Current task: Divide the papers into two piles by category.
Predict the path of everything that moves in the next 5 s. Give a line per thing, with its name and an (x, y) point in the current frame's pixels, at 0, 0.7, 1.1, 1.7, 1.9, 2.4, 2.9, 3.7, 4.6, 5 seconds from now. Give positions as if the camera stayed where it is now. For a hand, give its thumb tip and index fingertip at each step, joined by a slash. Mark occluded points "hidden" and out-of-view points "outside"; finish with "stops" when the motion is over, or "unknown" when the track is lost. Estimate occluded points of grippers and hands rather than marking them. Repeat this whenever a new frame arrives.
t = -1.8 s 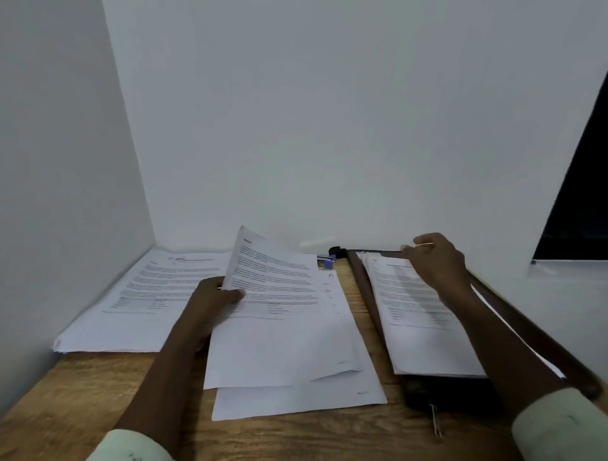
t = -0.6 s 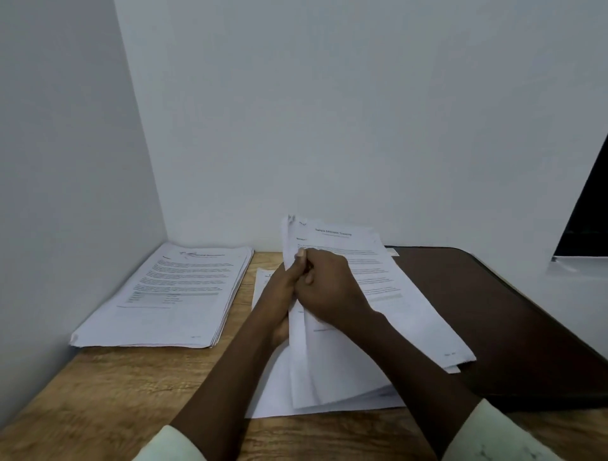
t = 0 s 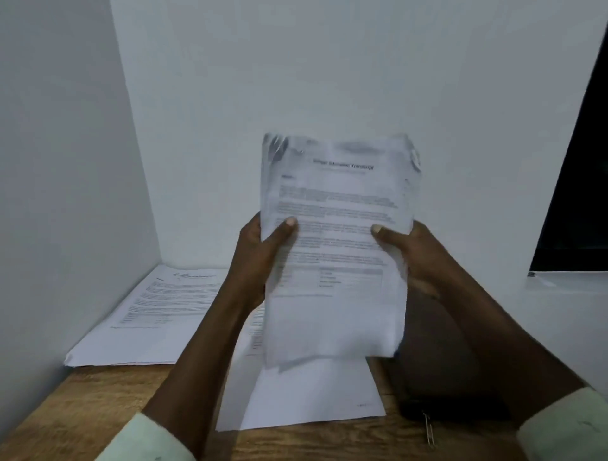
stack of transcript papers: (337, 249) (401, 230) (410, 233) (439, 321) (432, 320) (432, 320) (432, 320) (432, 320) (441, 313) (375, 339)
printed paper sheet: (299, 380) (299, 380) (299, 380) (299, 380) (299, 380) (303, 348) (294, 314) (278, 317) (329, 330) hidden
left hand: (292, 219)/(296, 210) (358, 235)/(350, 227) (370, 266)/(361, 252) (266, 283)/(268, 279) (254, 305)/(246, 299) (263, 322)/(252, 309) (256, 285)/(256, 282) (253, 292)/(249, 293) (284, 306)/(292, 292) (307, 281)/(325, 294)
right hand: (373, 230)/(364, 220) (426, 210)/(424, 201) (443, 217)/(441, 213) (464, 308)/(467, 308) (451, 282)/(462, 267) (316, 302)/(329, 285) (341, 269)/(340, 264) (343, 266)/(342, 265) (409, 273)/(415, 272) (311, 314)/(313, 322)

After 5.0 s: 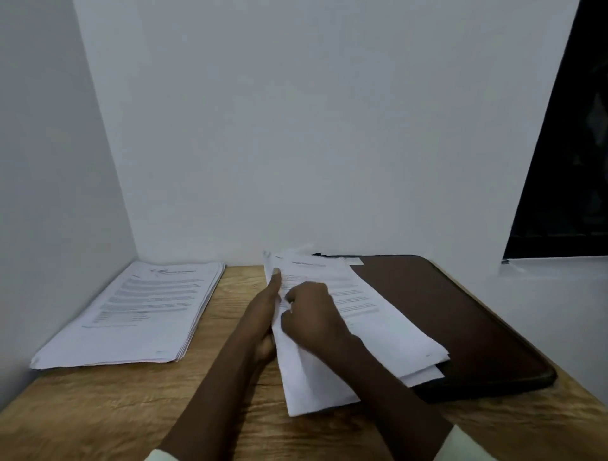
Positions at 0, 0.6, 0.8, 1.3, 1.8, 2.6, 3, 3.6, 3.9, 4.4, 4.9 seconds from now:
stack of transcript papers: (351, 328) (330, 266) (346, 184) (342, 229) (338, 229) (375, 204) (348, 228) (278, 321) (263, 329) (264, 335) (269, 273)
left hand: (284, 274)/(303, 286) (285, 234)/(290, 225) (305, 185)/(302, 170) (305, 227)/(299, 212) (310, 221)/(301, 205) (351, 229)/(340, 219) (321, 271)/(320, 256) (238, 285)/(248, 280) (224, 271)/(222, 248) (218, 267)/(219, 245) (236, 234)/(244, 230)
right hand: (288, 306)/(290, 315) (365, 237)/(354, 231) (388, 183)/(382, 170) (382, 214)/(373, 209) (376, 223)/(375, 213) (403, 216)/(403, 213) (384, 235)/(379, 231) (310, 279)/(303, 271) (294, 294)/(295, 284) (294, 286)/(295, 287) (310, 243)/(305, 228)

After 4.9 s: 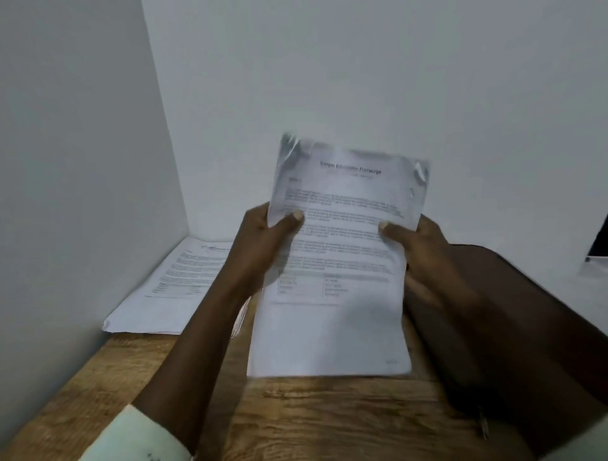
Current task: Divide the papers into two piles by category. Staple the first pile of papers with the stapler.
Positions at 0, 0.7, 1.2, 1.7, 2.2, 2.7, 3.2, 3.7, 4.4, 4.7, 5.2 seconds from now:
stack of transcript papers: (337, 259) (335, 225) (344, 254) (388, 327) (389, 335) (376, 342) (376, 346) (374, 347) (380, 351) (374, 348) (375, 348)
left hand: (300, 214)/(308, 210) (297, 231)/(300, 218) (307, 262)/(315, 246) (327, 296)/(322, 293) (326, 297)/(322, 289) (327, 285)/(321, 277) (327, 285)/(314, 275) (325, 277)/(321, 281) (329, 289)/(325, 275) (328, 284)/(317, 280) (325, 274)/(316, 281)
right hand: (378, 228)/(371, 211) (369, 207)/(368, 192) (386, 213)/(389, 198) (415, 287)/(423, 282) (374, 240)/(375, 237) (376, 271)/(370, 267) (370, 273)/(367, 270) (363, 265)/(364, 273) (381, 271)/(380, 253) (350, 266)/(358, 274) (342, 285)/(344, 286)

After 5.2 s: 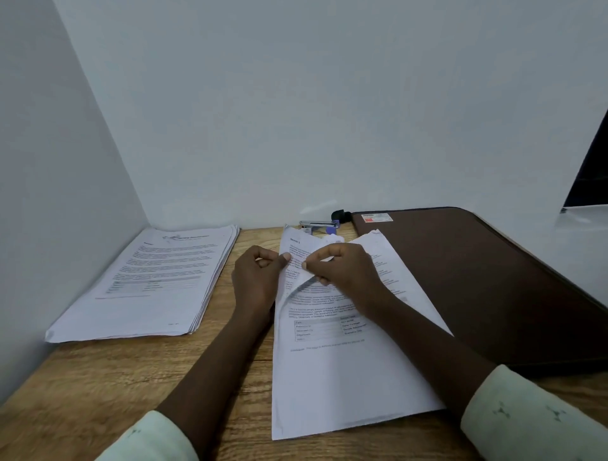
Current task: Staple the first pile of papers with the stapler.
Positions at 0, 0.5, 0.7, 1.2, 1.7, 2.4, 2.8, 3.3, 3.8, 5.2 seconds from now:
left hand: (288, 254)/(279, 261) (298, 254)/(290, 263) (316, 259)/(304, 269) (296, 268)/(273, 252) (288, 258)/(278, 266) (296, 263)/(275, 247) (288, 269)/(279, 258) (288, 261)/(283, 264) (286, 269)/(272, 250) (309, 267)/(301, 251)
right hand: (305, 263)/(308, 264) (317, 246)/(312, 253) (304, 239)/(310, 265) (318, 253)/(332, 252) (310, 251)/(317, 244) (330, 254)/(329, 227) (318, 253)/(329, 251) (319, 244)/(320, 245) (331, 250)/(343, 236) (315, 239)/(340, 262)

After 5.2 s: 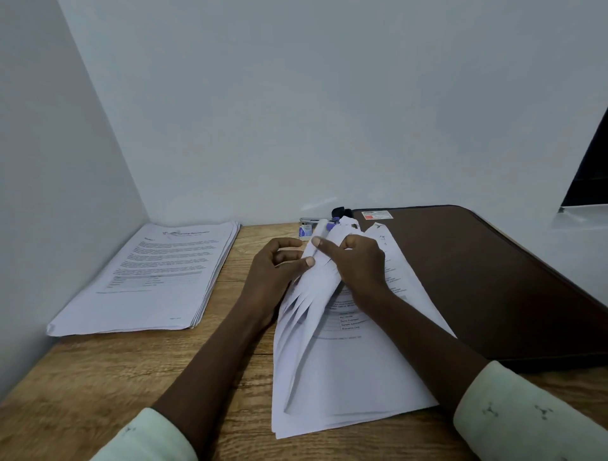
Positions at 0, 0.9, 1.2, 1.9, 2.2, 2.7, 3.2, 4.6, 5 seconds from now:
stack of transcript papers: (347, 323) (348, 321) (337, 278) (300, 156) (303, 203) (303, 195) (302, 193) (306, 195) (314, 251)
left hand: (310, 263)/(302, 247) (310, 258)/(315, 256) (282, 241)/(289, 226) (243, 125)/(237, 105) (261, 192)/(259, 179) (276, 219)/(271, 210) (278, 256)/(272, 241) (265, 208)/(270, 199) (278, 247)/(289, 230)
right hand: (316, 235)/(341, 258) (309, 228)/(299, 223) (348, 197)/(397, 171) (346, 136)/(343, 116) (335, 173)/(337, 160) (329, 194)/(333, 185) (331, 209)/(333, 202) (338, 172)/(339, 168) (353, 178)/(349, 179)

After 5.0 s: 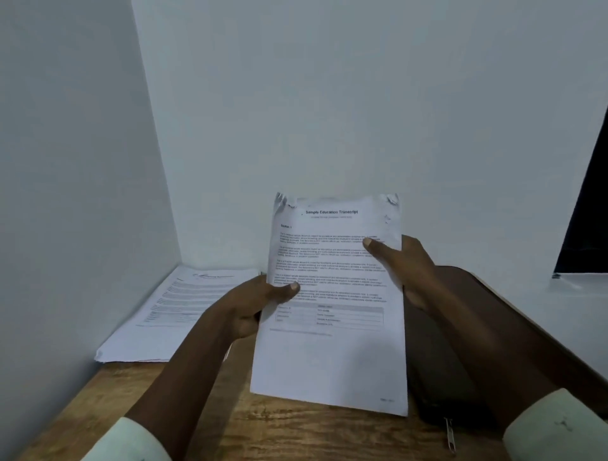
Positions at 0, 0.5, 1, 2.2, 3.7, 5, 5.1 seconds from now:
stack of transcript papers: (333, 297) (327, 254) (316, 299) (313, 372) stops
small blue and silver stapler: hidden hidden hidden (328, 271) (359, 254) (363, 285) (361, 282)
left hand: (304, 291)/(311, 278) (291, 231)/(294, 223) (291, 266)/(262, 234) (315, 302)/(317, 296) (321, 298)/(322, 299) (323, 292)/(328, 295) (325, 288)/(327, 296)
right hand: (366, 239)/(363, 240) (358, 214)/(356, 214) (341, 252)/(338, 250) (337, 282)/(330, 283) (357, 256)/(353, 259) (363, 278)/(361, 275) (363, 278)/(359, 270)

